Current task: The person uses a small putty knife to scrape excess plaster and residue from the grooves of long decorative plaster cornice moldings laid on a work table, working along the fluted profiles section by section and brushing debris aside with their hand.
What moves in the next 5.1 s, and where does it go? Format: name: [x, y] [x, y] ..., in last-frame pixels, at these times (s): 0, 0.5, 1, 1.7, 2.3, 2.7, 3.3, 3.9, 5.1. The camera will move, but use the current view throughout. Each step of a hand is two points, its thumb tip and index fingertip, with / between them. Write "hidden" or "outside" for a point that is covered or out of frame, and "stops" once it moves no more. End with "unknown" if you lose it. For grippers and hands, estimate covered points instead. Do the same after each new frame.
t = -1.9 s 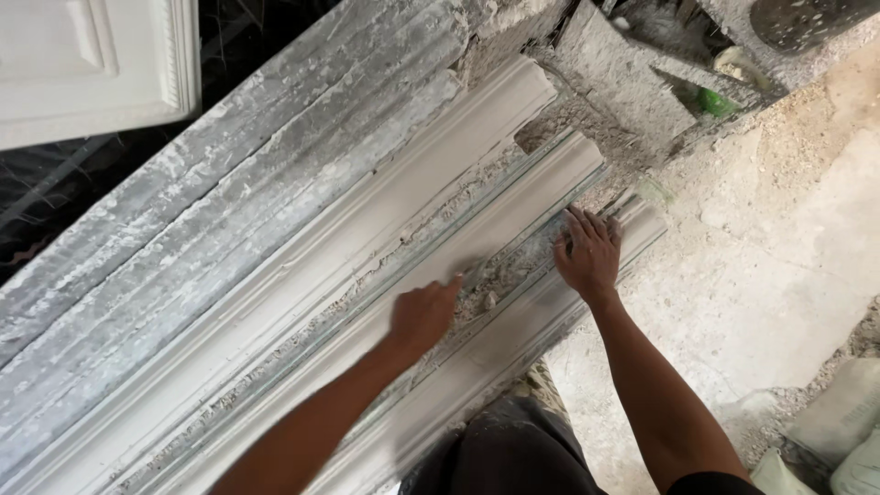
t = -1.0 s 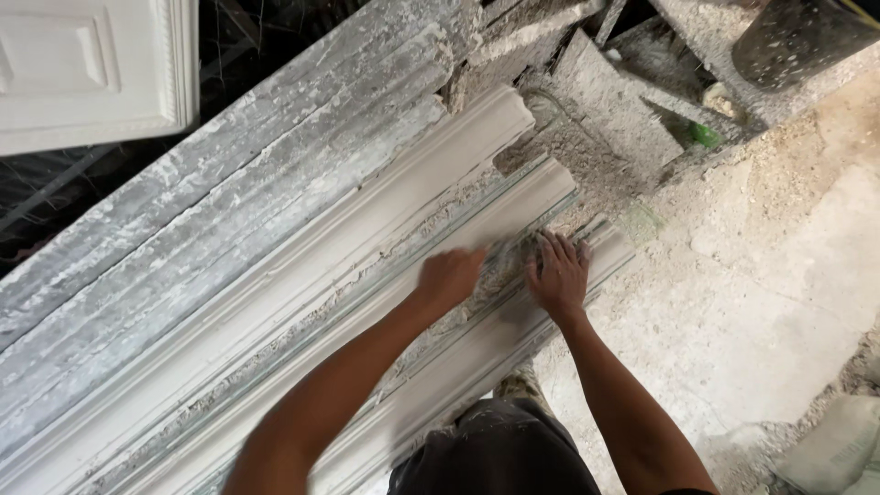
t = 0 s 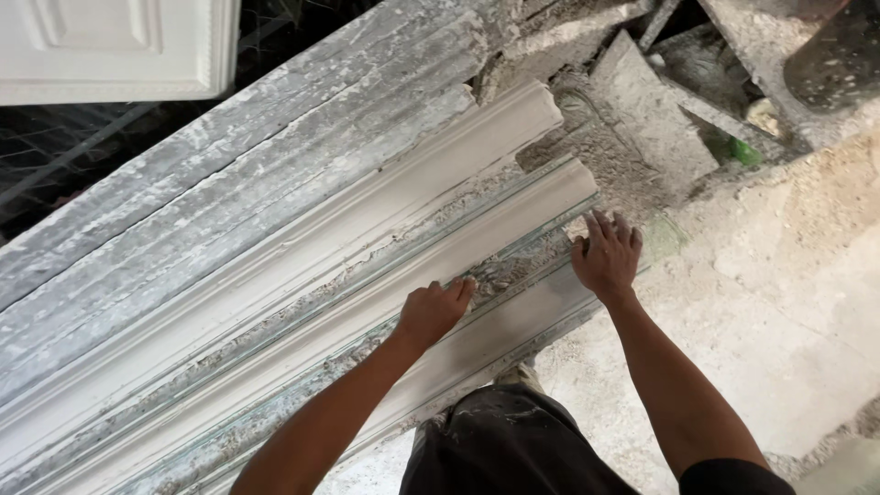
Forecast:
small plaster-stained putty knife: [472, 285] [531, 249] [575, 222] [557, 241] [450, 284] [375, 385] outside outside outside
left hand: [442, 304]/[463, 282] [515, 260]/[520, 246] [564, 245]/[555, 240] [538, 250]/[538, 244] [433, 296]/[434, 304] [382, 414]/[366, 393] outside outside outside
right hand: [580, 236]/[590, 210] [578, 241]/[588, 217] [574, 242]/[584, 222] [579, 241]/[581, 226] [582, 239]/[579, 233] [556, 245]/[556, 231] outside/[237, 487] outside outside

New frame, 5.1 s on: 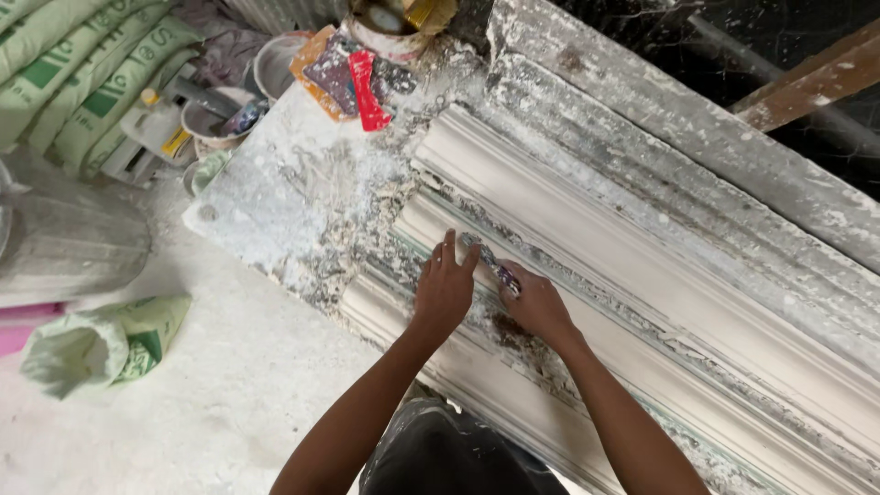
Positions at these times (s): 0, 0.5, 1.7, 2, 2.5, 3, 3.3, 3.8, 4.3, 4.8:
small plaster-stained putty knife: [491, 263] [509, 262] [451, 212] [463, 220] [461, 220] [484, 232] [499, 247] [507, 261] [548, 295] [567, 301]
left hand: [462, 277]/[472, 246] [483, 256]/[483, 249] [438, 254]/[431, 226] [429, 256]/[430, 225] [449, 239]/[448, 229] [473, 234]/[475, 229] [485, 251]/[483, 249] [485, 255]/[495, 254] [526, 280]/[524, 278] [555, 292]/[537, 291]
right hand: [501, 288]/[500, 260] [509, 274]/[503, 257] [460, 229]/[457, 235] [466, 230]/[471, 226] [500, 304]/[496, 283] [630, 424]/[659, 414] [631, 422]/[663, 413] [626, 419]/[662, 411] [621, 417]/[658, 408] [618, 417]/[655, 409]

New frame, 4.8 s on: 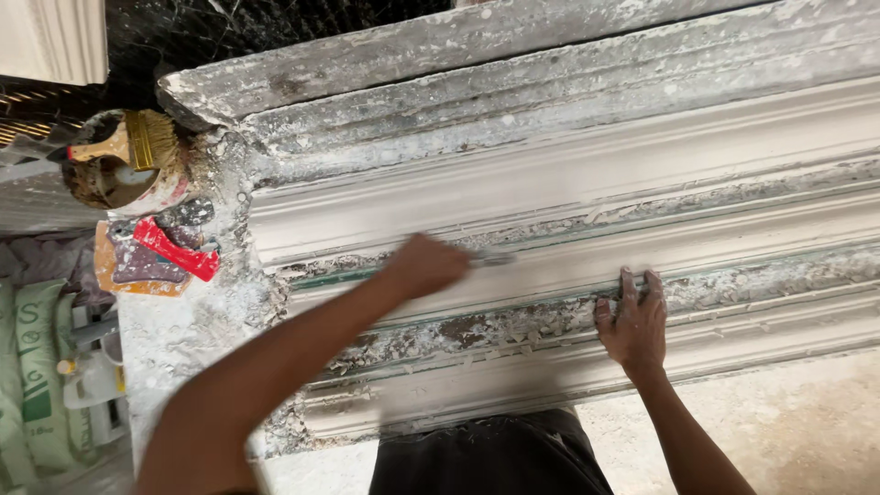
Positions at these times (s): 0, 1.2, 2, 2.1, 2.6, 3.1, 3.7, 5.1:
small plaster-stained putty knife: [477, 258] [416, 257] [473, 263] [530, 255] [527, 254] [508, 244] [592, 222] [700, 212]
left hand: [460, 261]/[447, 272] [397, 268]/[414, 250] [436, 286]/[465, 271] [505, 275]/[517, 263] [499, 274]/[516, 263] [499, 254]/[502, 247] [574, 237]/[587, 216] [683, 220]/[685, 213]
right hand: [603, 301]/[627, 269] [651, 296]/[680, 266] [644, 305]/[675, 272] [645, 304]/[674, 271] [640, 302]/[672, 269] [641, 302]/[670, 268] [721, 283]/[742, 250] [813, 271]/[834, 245]

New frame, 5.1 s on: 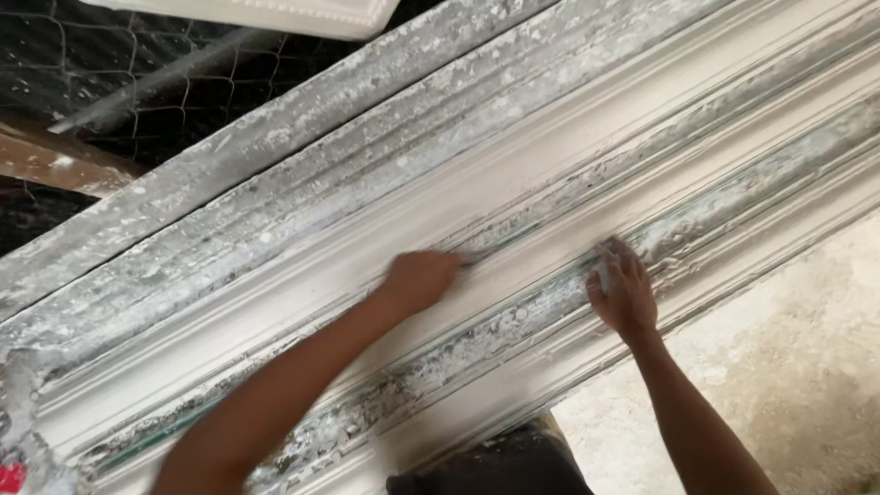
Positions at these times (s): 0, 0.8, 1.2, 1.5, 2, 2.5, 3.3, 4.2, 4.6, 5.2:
small plaster-stained putty knife: [467, 258] [401, 288] [485, 246] [526, 220] [544, 209] [473, 259] [520, 239] [527, 215] [707, 112] [648, 145]
left hand: [453, 272]/[458, 263] [393, 300]/[387, 299] [477, 255]/[475, 248] [518, 230]/[511, 225] [537, 215]/[526, 216] [457, 283]/[460, 265] [486, 265]/[509, 242] [523, 225]/[511, 212] [698, 120]/[683, 124] [655, 154]/[632, 147]
right hand: [594, 273]/[602, 244] [594, 277]/[602, 245] [589, 276]/[600, 250] [592, 275]/[603, 252] [581, 278]/[592, 252] [706, 211]/[714, 183] [703, 216]/[711, 188] [706, 207]/[713, 181] [715, 203]/[718, 181] [827, 141]/[839, 110]

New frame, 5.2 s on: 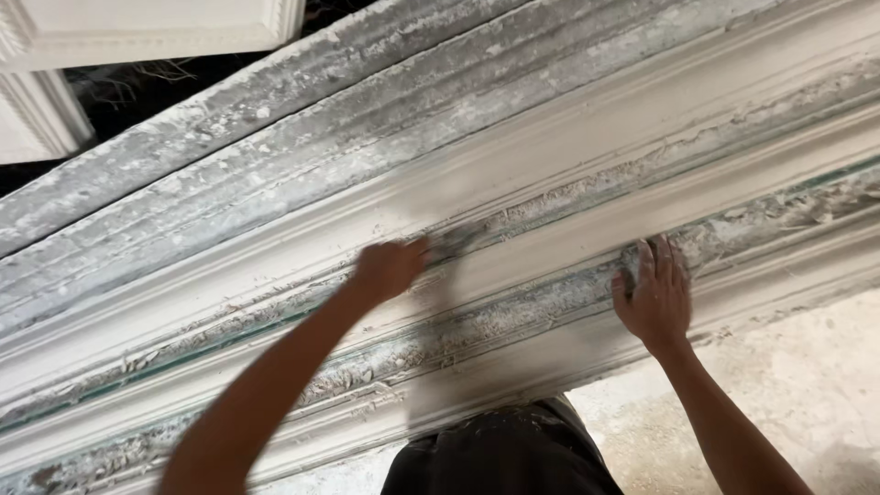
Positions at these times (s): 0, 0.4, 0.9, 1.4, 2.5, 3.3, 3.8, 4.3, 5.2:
small plaster-stained putty knife: [436, 246] [494, 232] [560, 224] [408, 272] [557, 209] [557, 209] [715, 151] [729, 156] outside
left hand: [432, 260]/[427, 243] [466, 255]/[482, 231] [529, 240]/[530, 237] [377, 289]/[402, 266] [550, 218]/[544, 208] [545, 224]/[536, 219] [696, 169]/[705, 145] [693, 180]/[706, 164] outside
right hand: [620, 273]/[644, 241] [628, 272]/[648, 237] [626, 272]/[649, 237] [619, 275]/[646, 239] [779, 213]/[808, 180] [789, 212]/[818, 175] [805, 206]/[828, 170] [782, 214]/[812, 180] [777, 221]/[793, 193]

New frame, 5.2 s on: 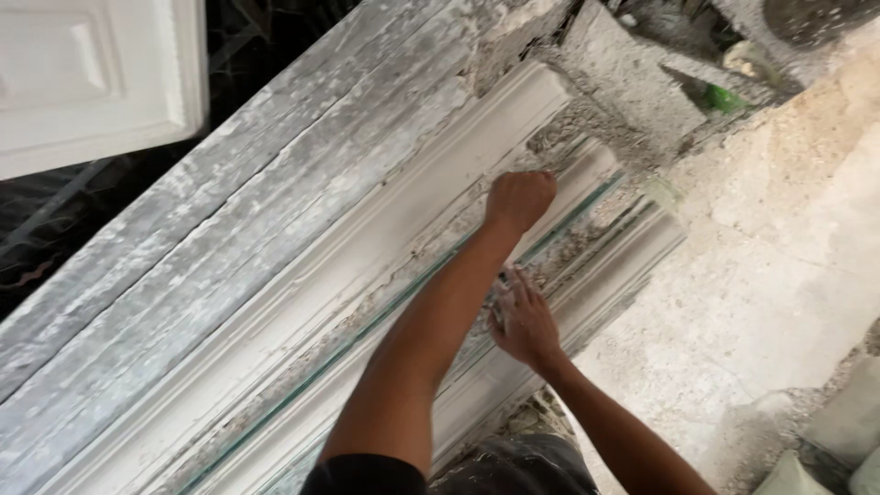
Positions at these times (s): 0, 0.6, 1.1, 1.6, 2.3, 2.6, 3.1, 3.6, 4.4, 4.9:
small plaster-stained putty knife: [555, 176] [399, 286] [474, 232] [589, 150] [538, 167] [442, 306] outside outside outside outside
left hand: [539, 188]/[532, 194] [392, 304]/[389, 291] [461, 263]/[458, 244] [579, 170]/[577, 162] [536, 176]/[527, 173] [448, 328]/[433, 314] outside outside outside outside
right hand: [493, 310]/[498, 281] [571, 230]/[585, 194] [573, 229]/[588, 193] [575, 226]/[586, 191] [575, 225]/[588, 192] [573, 213]/[582, 182] [350, 436]/[342, 426] outside outside outside

